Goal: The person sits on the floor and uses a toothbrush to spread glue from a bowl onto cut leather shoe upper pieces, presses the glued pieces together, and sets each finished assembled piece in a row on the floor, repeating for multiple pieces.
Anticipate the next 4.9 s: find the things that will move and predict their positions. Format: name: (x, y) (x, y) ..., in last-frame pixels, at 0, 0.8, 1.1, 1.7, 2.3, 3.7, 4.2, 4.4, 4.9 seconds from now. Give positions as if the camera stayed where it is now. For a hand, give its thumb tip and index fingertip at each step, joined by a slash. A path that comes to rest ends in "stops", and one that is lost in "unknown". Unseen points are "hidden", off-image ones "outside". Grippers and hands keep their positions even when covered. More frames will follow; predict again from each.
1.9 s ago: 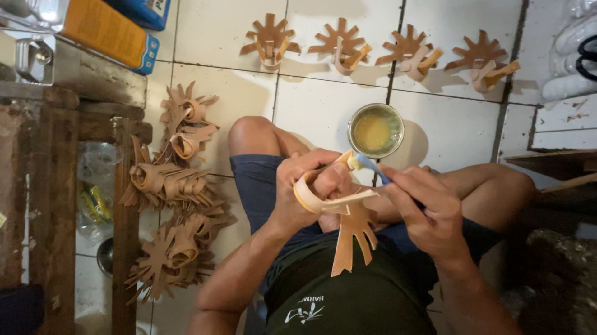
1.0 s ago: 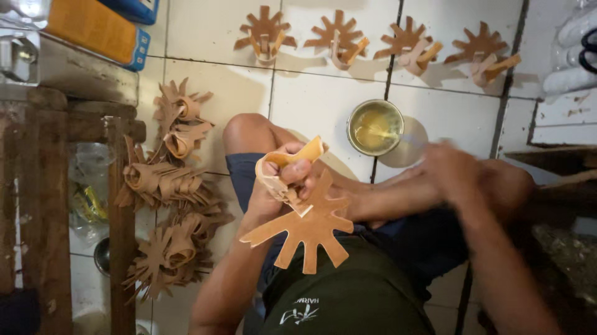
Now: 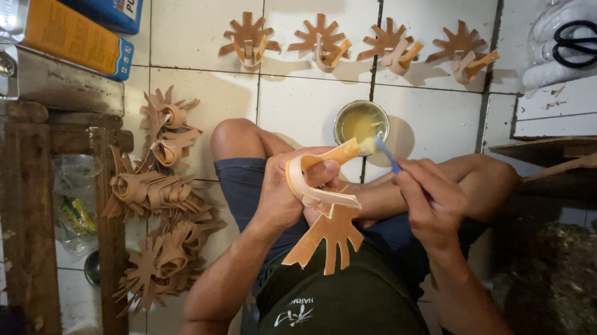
blue toothbrush: (392, 161) (503, 154) (447, 191) (508, 193) (437, 199) (421, 185) (383, 181) (390, 182) (413, 150)
tan leather shoe upper with strap: (323, 207) (339, 190) (350, 205) (347, 197) (350, 206) (343, 207) (335, 218) (334, 217) (332, 211)
left hand: (332, 166)/(341, 154) (339, 203)/(363, 174) (343, 218)/(378, 190) (339, 205)/(368, 178) (342, 211)/(380, 189) (346, 200)/(344, 188) (335, 216)/(353, 202) (330, 216)/(351, 205) (326, 226)/(345, 201)
right hand: (400, 174)/(396, 159) (514, 160)/(490, 152) (425, 205)/(418, 193) (466, 211)/(455, 202) (415, 209)/(407, 197) (387, 200)/(385, 195) (396, 192)/(389, 175) (404, 190)/(398, 173) (424, 162)/(421, 150)

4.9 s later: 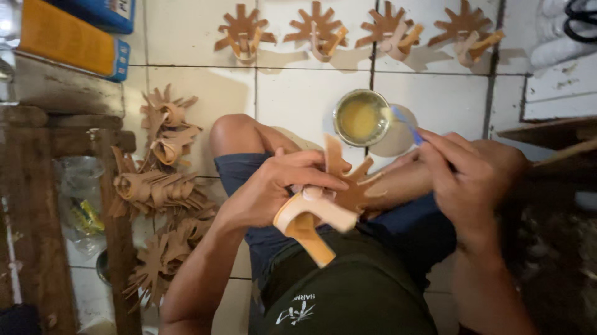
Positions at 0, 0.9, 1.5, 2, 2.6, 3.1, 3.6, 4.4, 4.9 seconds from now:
blue toothbrush: (413, 133) (430, 141) (405, 138) (418, 139) (402, 101) (363, 96) (354, 103) (339, 113) (326, 112)
tan leather shoe upper with strap: (328, 200) (313, 195) (326, 196) (346, 172) (263, 178) (242, 168) (249, 148) (180, 174) (229, 175)
round bowl of yellow glue: (362, 118) (362, 118) (362, 118) (362, 118) (360, 118) (326, 105) (329, 103) (323, 108) (323, 108)
left hand: (323, 215)/(342, 189) (313, 192)/(331, 176) (322, 195)/(340, 184) (292, 165)/(312, 153) (267, 184)/(273, 162) (246, 174)/(249, 153) (249, 148)/(254, 140) (176, 177)/(176, 169) (229, 179)/(229, 166)
right hand: (425, 145)/(421, 132) (443, 158)/(439, 143) (417, 159)/(410, 145) (392, 153)/(395, 146) (392, 104)/(391, 108) (348, 94)/(346, 92) (345, 88)/(344, 84) (347, 122)/(348, 115) (337, 120)/(339, 119)

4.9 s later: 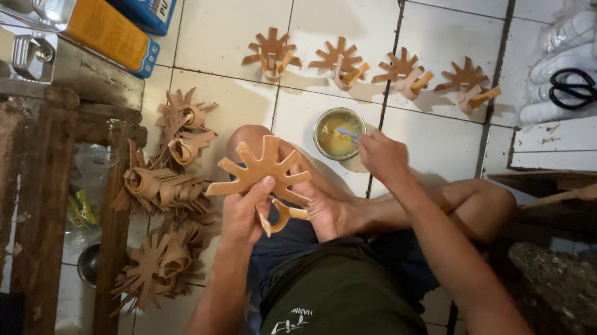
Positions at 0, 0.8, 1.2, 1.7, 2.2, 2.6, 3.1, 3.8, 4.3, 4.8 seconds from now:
blue toothbrush: (353, 137) (419, 178) (407, 183) (451, 152) (426, 178) (421, 175) (421, 183) (449, 179) (419, 182) (417, 154)
tan leather shoe upper with strap: (265, 184) (322, 198) (325, 201) (322, 197) (334, 189) (341, 192) (341, 180) (333, 163) (338, 163) (315, 158)
left hand: (265, 188)/(266, 175) (336, 202)/(345, 177) (339, 203)/(350, 179) (334, 202)/(340, 165) (355, 186)/(363, 158) (358, 192)/(367, 173) (343, 168)/(357, 167) (347, 164)/(363, 166) (346, 159)/(369, 168) (317, 162)/(339, 158)
right hand: (363, 146)/(363, 145) (430, 191)/(427, 173) (421, 191)/(415, 177) (458, 169)/(454, 155) (435, 192)/(429, 176) (438, 188)/(434, 170) (436, 199)/(431, 184) (462, 191)/(460, 177) (432, 192)/(428, 177) (423, 168)/(420, 155)

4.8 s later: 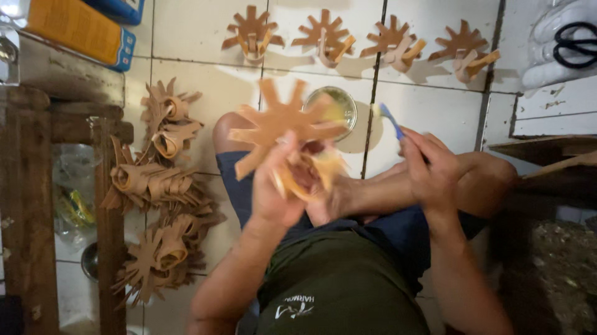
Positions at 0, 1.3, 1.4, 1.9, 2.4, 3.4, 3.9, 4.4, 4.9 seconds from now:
blue toothbrush: (396, 128) (372, 155) (371, 155) (414, 125) (400, 128) (373, 123) (371, 125) stops
tan leather shoe upper with strap: (289, 140) (285, 139) (287, 141) (277, 129) (171, 45) (187, 33) stops
left hand: (286, 144)/(309, 139) (318, 144)/(308, 137) (319, 152)/(308, 138) (299, 152)/(305, 140) (132, 47)/(147, 37) (190, 42)/(193, 48) (173, 141)/(178, 152) (126, 139)/(138, 143) (148, 130)/(151, 131)
right hand: (404, 142)/(400, 128) (384, 167)/(379, 153) (382, 163)/(380, 148) (423, 140)/(422, 130) (404, 138)/(400, 136) (379, 131)/(380, 125) (377, 135)/(374, 129) stops

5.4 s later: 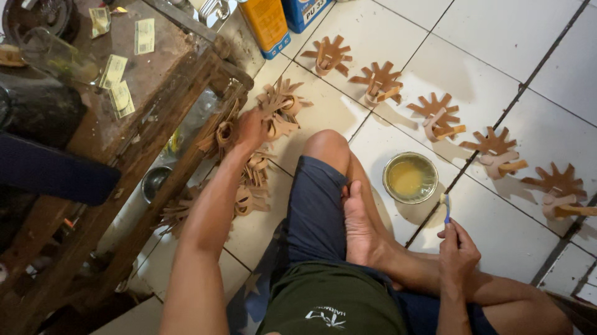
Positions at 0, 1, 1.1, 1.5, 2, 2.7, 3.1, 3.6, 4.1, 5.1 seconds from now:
blue toothbrush: (448, 214) (398, 195) (403, 194) (400, 209) (376, 188) (382, 215) (411, 191) (412, 195) (417, 192) (483, 225)
tan leather shoe upper with strap: (271, 127) (355, 216) (363, 210) (372, 201) (359, 201) (354, 208) (378, 206) (376, 205) (371, 222) (391, 220)
left hand: (265, 122)/(270, 108) (347, 168)/(355, 160) (362, 191)/(371, 187) (370, 184)/(372, 177) (365, 182)/(368, 182) (354, 177)/(361, 176) (372, 190)/(378, 181) (372, 200)/(377, 186) (380, 209)/(384, 178) (386, 210)/(391, 196)
right hand: (450, 226)/(448, 220) (395, 219)/(386, 205) (397, 215)/(389, 198) (382, 209)/(398, 191) (371, 197)/(378, 191) (364, 222)/(367, 214) (385, 204)/(413, 177) (386, 205)/(416, 179) (408, 204)/(404, 195) (442, 224)/(448, 218)

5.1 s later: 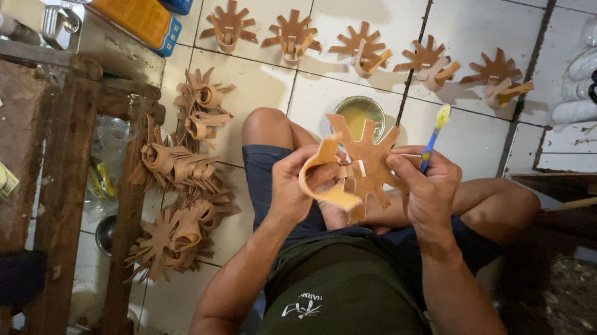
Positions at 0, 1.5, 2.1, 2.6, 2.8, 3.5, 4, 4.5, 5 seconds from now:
blue toothbrush: (431, 144) (406, 169) (386, 171) (382, 132) (365, 125) (476, 143) (413, 159) (431, 134) (429, 157)
tan leather shoe upper with strap: (354, 170) (365, 219) (341, 203) (317, 175) (294, 161) (331, 179) (345, 195) (362, 187) (361, 190)
left hand: (334, 169)/(334, 153) (367, 195)/(371, 176) (337, 157)/(344, 160) (302, 154)/(299, 142) (273, 151)/(271, 135) (327, 142)/(332, 134) (357, 160)/(363, 146) (365, 175)/(368, 156) (360, 197)/(374, 174)
right hand: (394, 160)/(398, 151) (367, 179)/(382, 179) (397, 187)/(393, 166) (390, 143)/(389, 131) (369, 132)/(369, 129) (486, 161)/(482, 152) (422, 169)/(418, 153) (440, 152)/(441, 135) (437, 175)/(434, 152)

